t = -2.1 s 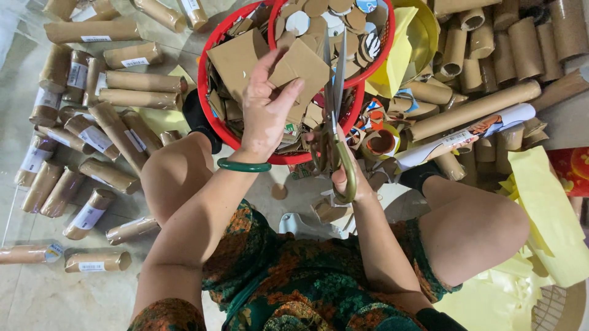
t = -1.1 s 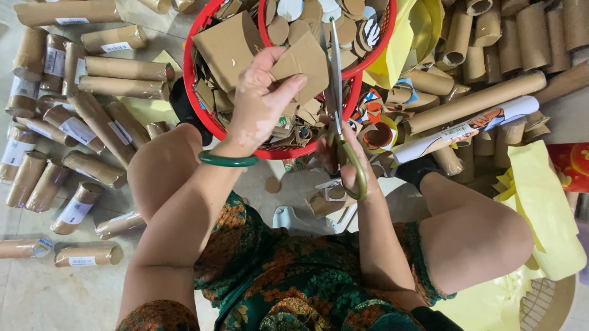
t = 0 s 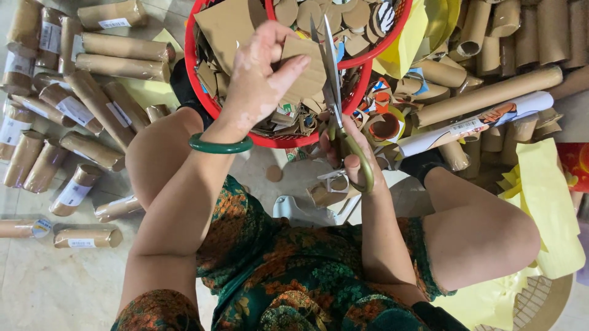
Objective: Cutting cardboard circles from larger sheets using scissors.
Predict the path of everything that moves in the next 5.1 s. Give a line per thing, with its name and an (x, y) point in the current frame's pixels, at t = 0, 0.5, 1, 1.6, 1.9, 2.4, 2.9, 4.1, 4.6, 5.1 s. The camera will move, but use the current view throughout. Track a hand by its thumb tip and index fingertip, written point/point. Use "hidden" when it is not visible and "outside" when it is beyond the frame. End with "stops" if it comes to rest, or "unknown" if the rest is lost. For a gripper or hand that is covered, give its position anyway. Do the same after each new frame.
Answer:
brown cardboard piece: (302, 68) (305, 75) (300, 72) (299, 68) (302, 61) (306, 69) (305, 73) (308, 81) (301, 77) (297, 84)
left hand: (305, 59)/(298, 40) (313, 68)/(306, 56) (310, 59)/(296, 44) (308, 54)/(294, 40) (314, 70)/(312, 51) (316, 79)/(317, 61) (313, 84)/(310, 64) (308, 86)/(314, 71) (296, 69)/(295, 60) (296, 67)/(287, 57)
right hand: (358, 164)/(322, 114) (363, 166)/(322, 112) (361, 167)/(320, 117) (360, 161)/(318, 121) (355, 161)/(322, 109) (368, 161)/(320, 117) (374, 163)/(320, 117) (373, 165)/(322, 114) (367, 165)/(322, 124) (367, 165)/(321, 130)

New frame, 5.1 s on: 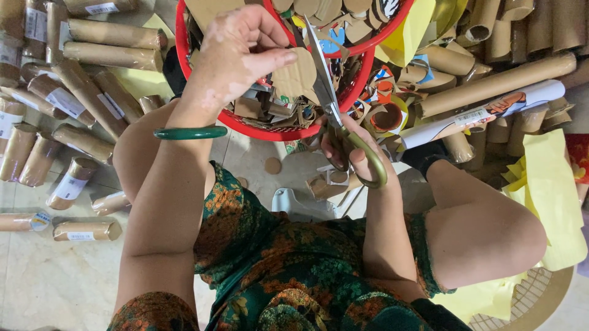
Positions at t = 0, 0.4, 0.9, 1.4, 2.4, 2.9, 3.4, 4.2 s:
large scissors with brass handles: (334, 110) (346, 111) (373, 102) (355, 107) (340, 97) (338, 100) (339, 112) (337, 115)
brown cardboard piece: (294, 73) (283, 64) hidden hidden hidden hidden hidden hidden
brown cardboard piece with blue corner: hidden hidden hidden hidden (290, 43) (300, 53) (301, 65) (303, 75)
left hand: (292, 55)/(282, 44) (284, 40)/(273, 22) (298, 27)/(287, 16) (275, 95)/(295, 63) (298, 54)/(301, 31) (304, 56)/(308, 33) (307, 65)/(308, 43) (309, 82)/(309, 54)
right hand: (366, 158)/(320, 121) (365, 153)/(332, 128) (383, 133)/(358, 114) (359, 135)/(345, 118) (356, 141)/(326, 97) (321, 139)/(329, 97) (352, 180)/(330, 92) (358, 175)/(325, 104)

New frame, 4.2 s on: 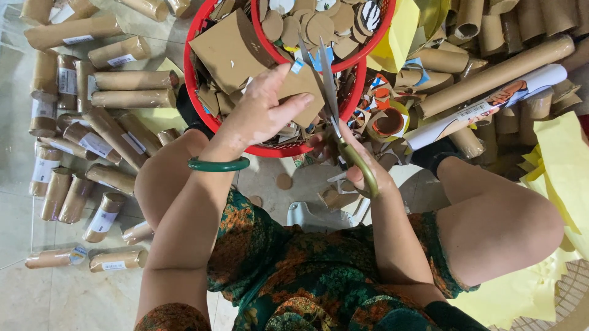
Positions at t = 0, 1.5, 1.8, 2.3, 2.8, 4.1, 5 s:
brown cardboard piece with blue corner: (300, 92) (298, 76) (301, 81) (297, 89) (290, 81) (301, 77) (305, 83)
left hand: (306, 97)/(303, 72) (300, 73)/(289, 60) (306, 82)/(301, 60) (300, 85)/(292, 64) (289, 66)/(278, 49) (307, 87)/(309, 44) (300, 84)/(300, 60)
right hand: (360, 177)/(325, 116) (349, 164)/(317, 121) (366, 164)/(322, 113) (362, 168)/(318, 117) (358, 166)/(316, 129) (364, 163)/(316, 115) (369, 163)/(320, 123)

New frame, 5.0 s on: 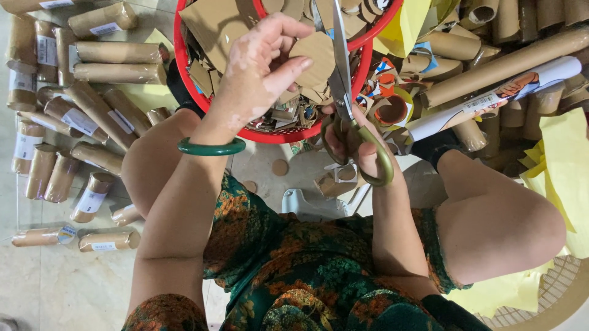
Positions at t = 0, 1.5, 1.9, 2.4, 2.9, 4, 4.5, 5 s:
large scissors with brass handles: (347, 104) (360, 101) (373, 86) (363, 93) (360, 90) (350, 91) (351, 92) (344, 98)
creased brown cardboard piece: hidden hidden hidden hidden (290, 69) (306, 58) (306, 59) (310, 63)
left hand: (307, 62)/(308, 34) (298, 37)/(291, 26) (297, 26)/(298, 22) (287, 87)/(293, 76) (291, 67)/(285, 56) (289, 49)/(282, 46) (286, 48)/(280, 47) (312, 66)/(306, 43)
right hand: (379, 151)/(325, 106) (373, 137)/(345, 113) (379, 114)/(360, 101) (364, 116)/(350, 101) (359, 115)/(348, 99) (353, 123)/(339, 99) (372, 134)/(335, 98) (349, 138)/(327, 102)

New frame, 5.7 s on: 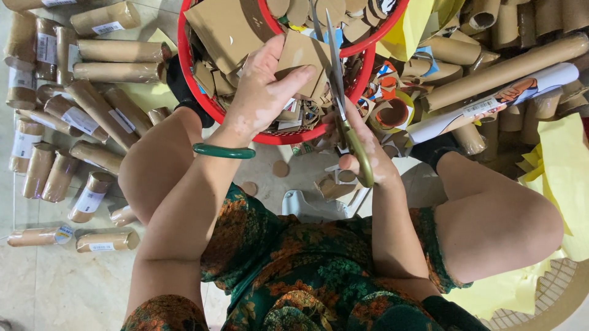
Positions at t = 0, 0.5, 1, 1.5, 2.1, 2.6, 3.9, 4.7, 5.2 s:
creased brown cardboard piece: (304, 64) (310, 69) (302, 76) (309, 80) (306, 82) (301, 78) (302, 70) (300, 73) (308, 83)
left hand: (309, 70)/(308, 36) (317, 72)/(319, 38) (308, 82)/(303, 47) (313, 85)/(308, 59) (309, 79)/(303, 58) (304, 72)/(286, 51) (314, 73)/(311, 48) (310, 87)/(300, 73) (316, 93)/(305, 60)
right hand: (350, 169)/(337, 93) (365, 161)/(334, 111) (370, 167)/(330, 120) (368, 168)/(327, 109) (366, 169)/(328, 109) (367, 166)/(328, 115) (358, 160)/(322, 109) (363, 166)/(322, 122) (367, 168)/(322, 110)

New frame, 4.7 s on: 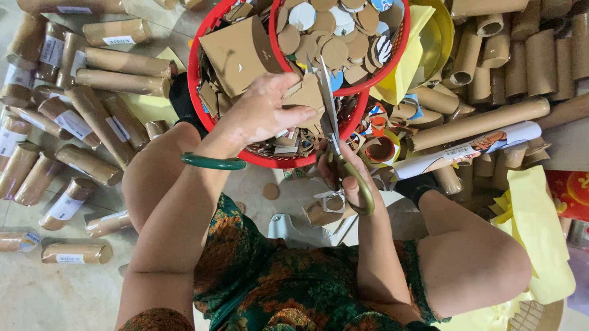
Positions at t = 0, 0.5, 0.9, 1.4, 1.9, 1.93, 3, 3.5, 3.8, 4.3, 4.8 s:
large scissors with brass handles: (335, 144) (337, 143) (337, 143) (337, 143) (335, 142) (335, 142) (338, 138) (364, 135) (357, 132) (352, 134) (358, 130)
creased brown cardboard piece: (305, 98) (310, 108) (307, 98) (306, 104) (306, 110) (306, 110) (300, 107) hidden hidden hidden hidden
small white cardboard piece: hidden hidden (282, 127) (282, 127) (282, 127) (282, 127) (282, 127) (282, 127) (288, 128) (294, 130) (308, 117)
left hand: (313, 111)/(304, 98) (317, 117)/(309, 88) (307, 101)/(310, 87) (305, 101)/(305, 89) (309, 105)/(304, 91) (310, 104)/(304, 91) (300, 100)/(298, 92) (298, 58)/(297, 38) (282, 113)/(292, 92) (286, 106)/(286, 101) (307, 118)/(313, 110)
right hand: (357, 185)/(319, 144) (361, 187)/(320, 134) (358, 182)/(318, 144) (362, 181)/(319, 141) (357, 185)/(319, 137) (358, 182)/(318, 138) (358, 175)/(323, 149) (375, 167)/(347, 143) (363, 160)/(343, 140) (352, 159)/(338, 140) (355, 154)/(346, 136)

